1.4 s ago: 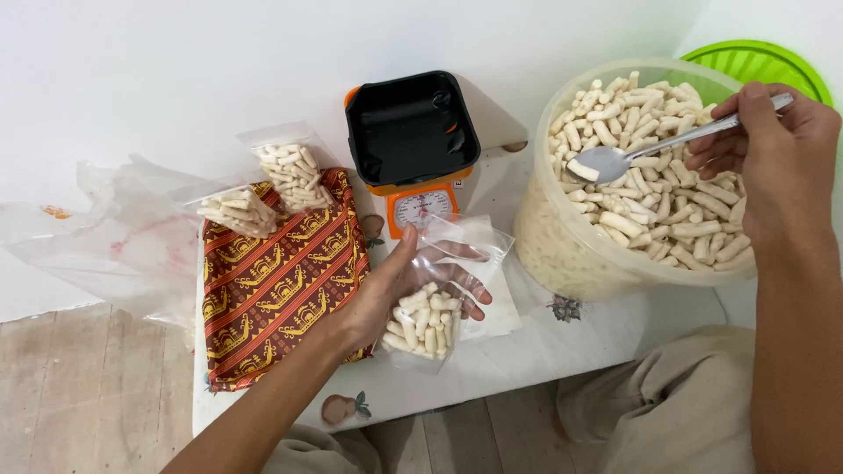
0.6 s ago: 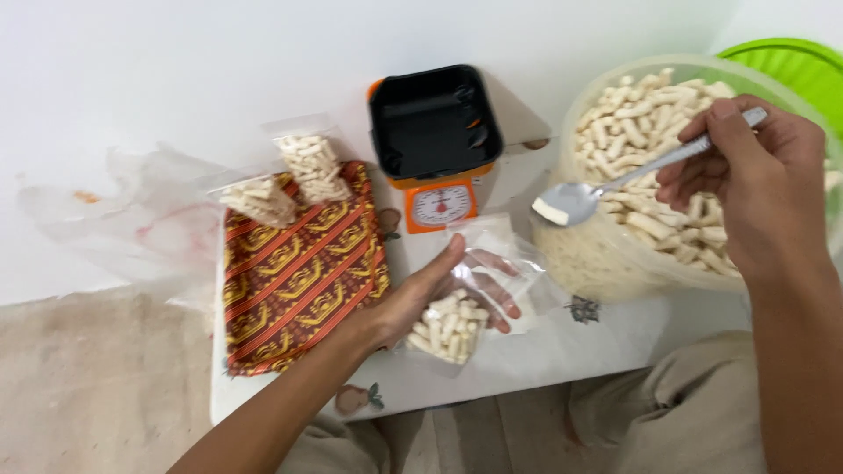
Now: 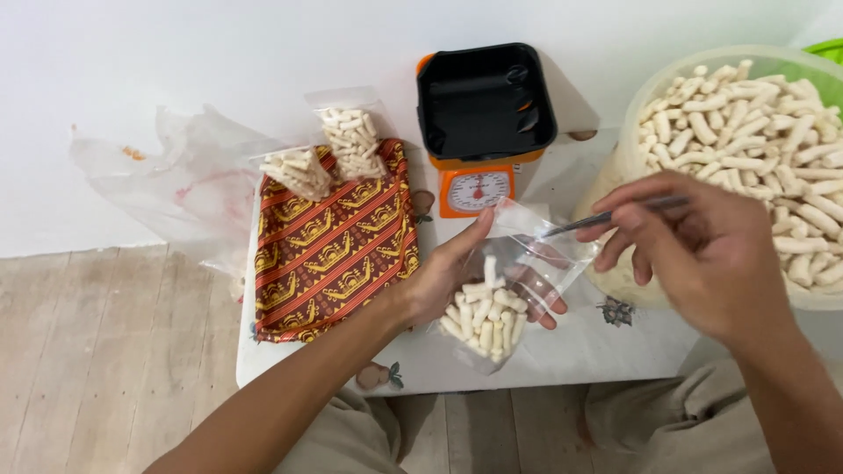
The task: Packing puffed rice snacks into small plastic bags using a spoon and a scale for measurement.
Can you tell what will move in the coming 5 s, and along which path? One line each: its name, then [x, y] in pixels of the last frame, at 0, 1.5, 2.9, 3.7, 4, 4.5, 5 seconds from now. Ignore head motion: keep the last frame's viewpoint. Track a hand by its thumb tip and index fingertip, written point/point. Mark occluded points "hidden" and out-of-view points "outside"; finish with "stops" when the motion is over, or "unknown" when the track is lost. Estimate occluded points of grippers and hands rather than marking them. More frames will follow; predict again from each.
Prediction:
metal spoon: [586, 222] [605, 240] [716, 158] [755, 124] [750, 132] [771, 139] [776, 136]
left hand: [487, 209]/[559, 256] [492, 220]/[563, 284] [489, 219]/[554, 277] [491, 226]/[559, 279] [491, 227]/[558, 281] [497, 229]/[564, 287] [498, 231]/[564, 287]
right hand: [621, 218]/[608, 212] [677, 193]/[661, 204] outside outside outside outside outside

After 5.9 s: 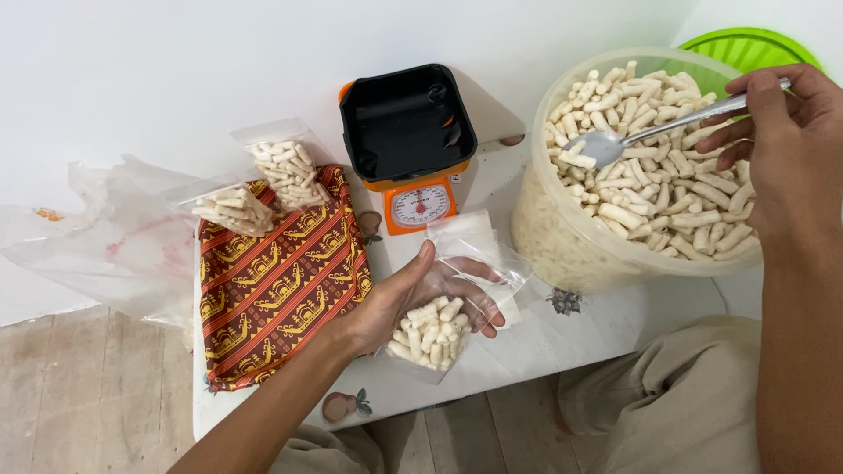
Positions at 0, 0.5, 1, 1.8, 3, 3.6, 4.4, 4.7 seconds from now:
metal spoon: [665, 128] [651, 138] [652, 123] [646, 122] [649, 133] [664, 141] [648, 147] [655, 139]
puffed rice stick: hidden hidden hidden hidden hidden [576, 180] [567, 169] [579, 161]
right hand: [763, 79]/[747, 83] [735, 90]/[718, 99] [735, 82]/[720, 89] [728, 87]/[714, 90] [737, 88]/[720, 95] [756, 91]/[741, 94] [727, 100]/[713, 105] [744, 93]/[725, 97]

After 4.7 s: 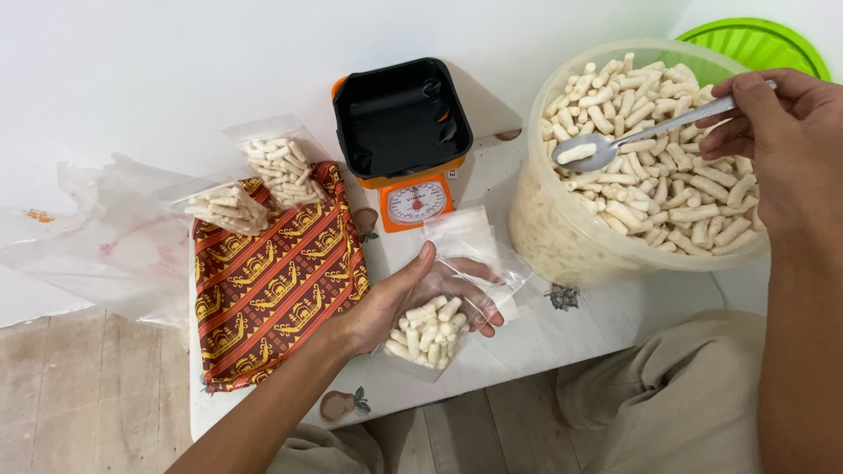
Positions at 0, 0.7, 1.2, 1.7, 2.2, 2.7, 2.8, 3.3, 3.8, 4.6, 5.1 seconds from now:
metal spoon: [655, 130] [620, 150] [576, 195] [511, 253] [487, 277] [475, 287] [474, 288] [498, 277] [542, 250] [542, 254] [529, 259]
small clear zip bag of snacks: [445, 304] [453, 310] [450, 312] [458, 313] [452, 323] [450, 326] [449, 326] [456, 321] stops
puffed rice stick: [577, 154] [536, 184] [491, 238] [435, 294] [423, 307] [415, 316] [414, 317] [432, 307] [446, 283] [433, 315] [429, 317]
left hand: [432, 245]/[501, 285] [441, 243]/[505, 284] [437, 242]/[505, 286] [423, 237]/[508, 282] [431, 244]/[511, 299] [433, 245]/[510, 299] [433, 246]/[509, 300] [437, 249]/[514, 302] [438, 249]/[512, 293] [445, 255]/[514, 298] [446, 255]/[507, 308]
right hand: [745, 81]/[726, 86] [712, 86]/[690, 93] [643, 127]/[629, 135] [557, 207]/[552, 195] [522, 230]/[524, 229] [507, 246]/[504, 249] [504, 254]/[502, 254] [547, 192]/[535, 225] [618, 162]/[599, 189] [619, 168]/[597, 196] [590, 193]/[573, 211]

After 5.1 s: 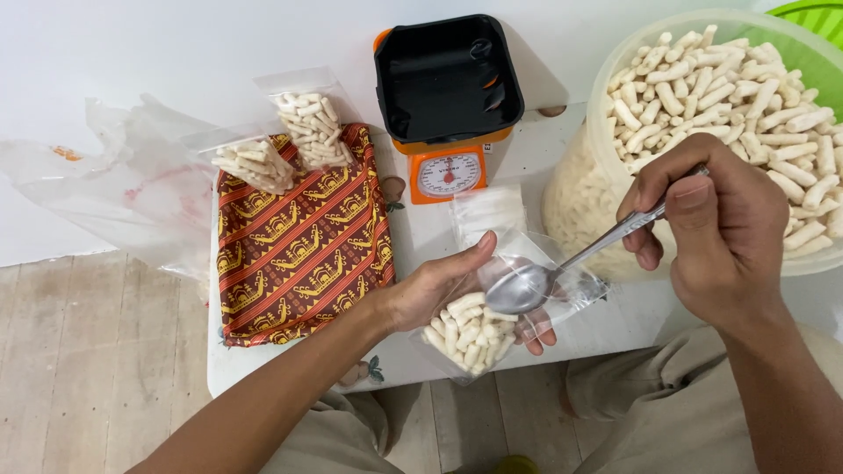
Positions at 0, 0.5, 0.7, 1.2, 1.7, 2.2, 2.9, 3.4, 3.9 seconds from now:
metal spoon: [587, 252] [581, 249] [574, 251] [581, 231] [574, 233] [575, 223] [740, 84] [736, 115] [733, 123]
small clear zip bag of snacks: [497, 308] [494, 307] [494, 305] [489, 295] [489, 293] [483, 292] [481, 288] [482, 292] [486, 294]
left hand: [489, 237]/[547, 300] [487, 235]/[553, 293] [483, 235]/[550, 292] [470, 217]/[550, 279] [464, 214]/[551, 278] [454, 208]/[548, 273] [469, 211]/[540, 265] [476, 218]/[541, 274] [477, 218]/[542, 277]
right hand: [678, 183]/[646, 202] [679, 198]/[642, 202] [653, 210]/[629, 211] [714, 202]/[673, 189] [726, 206]/[682, 202] [752, 192]/[711, 178] outside outside outside/[836, 80]

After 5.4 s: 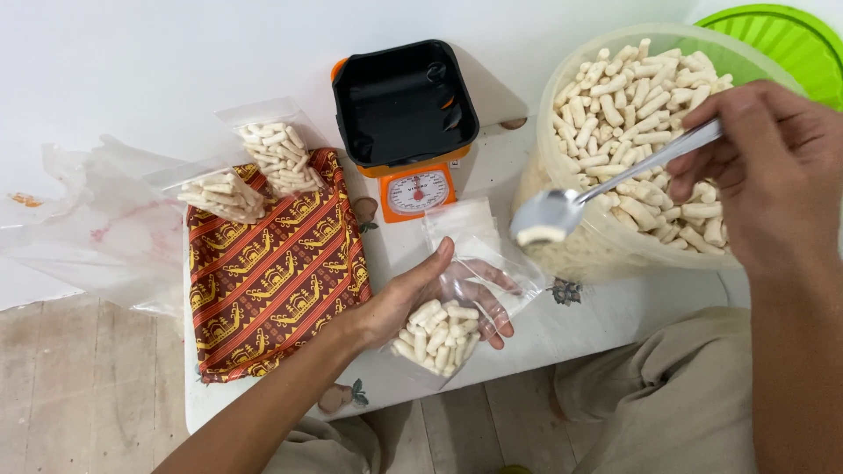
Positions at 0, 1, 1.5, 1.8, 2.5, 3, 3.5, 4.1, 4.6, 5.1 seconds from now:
metal spoon: [615, 180] [546, 250] [523, 288] [553, 247] [557, 251] [533, 287] [548, 248] [552, 262] [541, 269] [534, 263]
puffed rice stick: [540, 236] [488, 319] [498, 329] [490, 317] [492, 322] hidden hidden hidden hidden hidden
left hand: [446, 241]/[513, 294] [451, 252]/[512, 297] [453, 252]/[516, 301] [452, 251]/[516, 303] [455, 254]/[516, 304] [462, 255]/[521, 297] [453, 248]/[516, 297] [452, 249]/[516, 289] [454, 254]/[518, 299] [447, 246]/[514, 294]
right hand: [731, 96]/[698, 113] [625, 214]/[601, 219] [583, 241]/[570, 256] [641, 209]/[616, 211] [644, 215]/[630, 228] [574, 241]/[569, 251] [635, 227]/[617, 225] [627, 231]/[619, 230] [621, 232]/[611, 238] [621, 229]/[607, 245]

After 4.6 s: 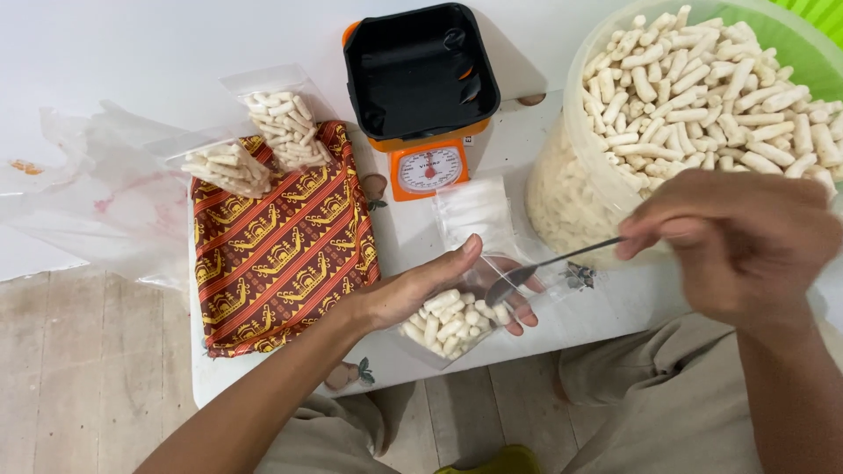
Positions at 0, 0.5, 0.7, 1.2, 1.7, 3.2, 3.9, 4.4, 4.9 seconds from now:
metal spoon: [564, 257] [557, 251] [548, 266] [549, 264] [551, 243] [533, 271] [546, 261] [542, 264] [693, 129]
left hand: [471, 240]/[535, 287] [464, 230]/[532, 282] [467, 237]/[532, 285] [463, 233]/[528, 280] [460, 230]/[528, 277] [466, 236]/[529, 285] [462, 231]/[530, 283] [462, 231]/[530, 283] [455, 220]/[523, 269]
right hand: [657, 219]/[644, 225] [656, 216]/[639, 233] [630, 226]/[618, 248] [627, 230]/[618, 243] [647, 216]/[629, 227] [613, 241]/[603, 247] [653, 234]/[634, 243] [628, 241]/[615, 247] outside

